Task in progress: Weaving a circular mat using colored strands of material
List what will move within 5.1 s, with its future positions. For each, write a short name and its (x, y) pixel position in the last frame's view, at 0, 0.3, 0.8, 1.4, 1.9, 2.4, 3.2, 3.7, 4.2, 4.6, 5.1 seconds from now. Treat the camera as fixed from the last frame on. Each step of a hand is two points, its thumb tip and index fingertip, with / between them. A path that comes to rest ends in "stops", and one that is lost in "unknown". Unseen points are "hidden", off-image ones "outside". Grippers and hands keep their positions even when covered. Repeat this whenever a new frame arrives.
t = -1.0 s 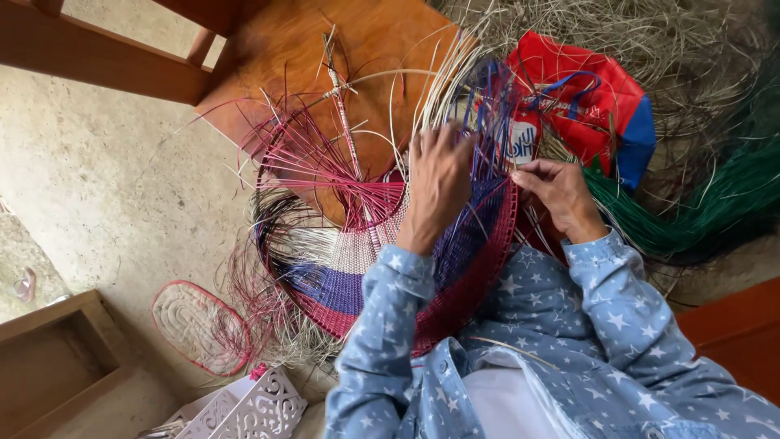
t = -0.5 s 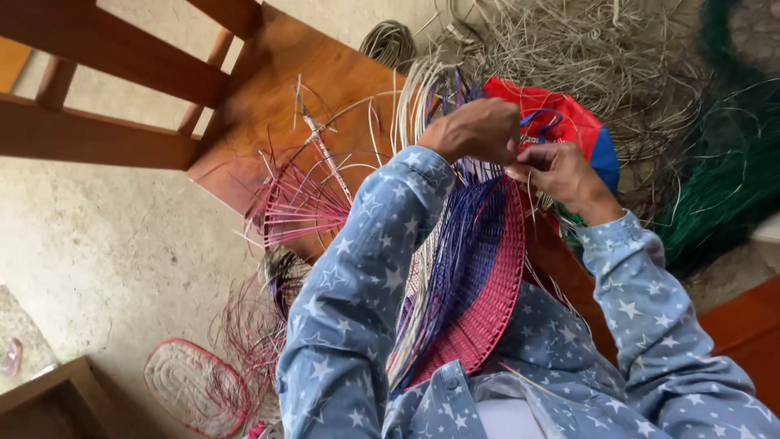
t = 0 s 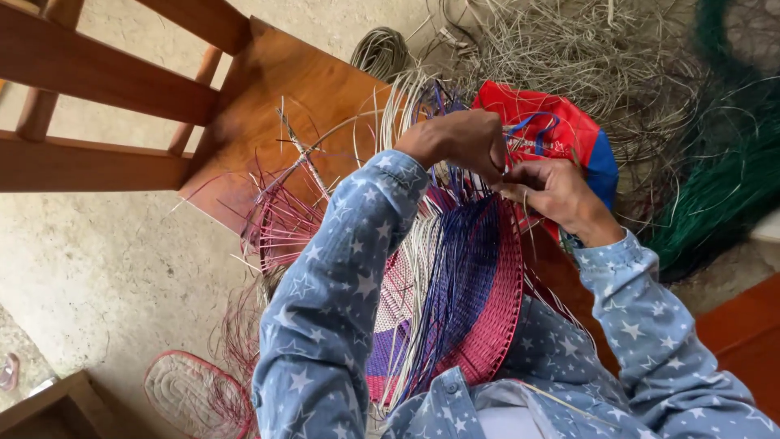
pink, purple and white woven circular mat: (414, 287) (414, 283) (412, 282) (407, 283) (403, 281) (408, 280) (407, 281) (403, 285) (408, 278) (399, 281) (392, 287)
left hand: (503, 189)/(502, 181) (497, 193)/(501, 182) (495, 185)/(493, 173) (480, 168)/(470, 157) (485, 187)/(478, 170) (492, 189)/(481, 169) (492, 199)/(487, 183) (487, 201)/(485, 189) (478, 200)/(485, 190) (475, 217)/(486, 202) (474, 210)/(474, 200)
right hand: (498, 190)/(503, 187) (496, 191)/(501, 187) (497, 194)/(503, 190) (489, 176)/(482, 184) (716, 78)/(687, 70) (489, 197)/(475, 200) (495, 186)/(491, 189) (497, 190)/(495, 192) (445, 220)/(447, 232) (401, 250)/(403, 248) (469, 239)/(476, 207)

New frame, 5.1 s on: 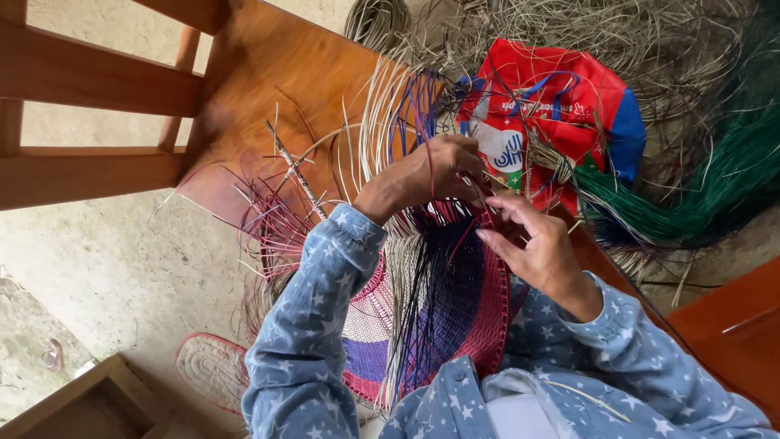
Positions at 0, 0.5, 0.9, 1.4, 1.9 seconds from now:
left hand: (486, 203)/(486, 191) (478, 194)/(465, 174) (471, 182)/(467, 174) (486, 180)/(485, 177) (476, 207)/(470, 186)
right hand: (482, 235)/(488, 200) (487, 222)/(489, 210) (495, 182)/(484, 194) (543, 193)/(501, 190) (499, 187)/(484, 192)

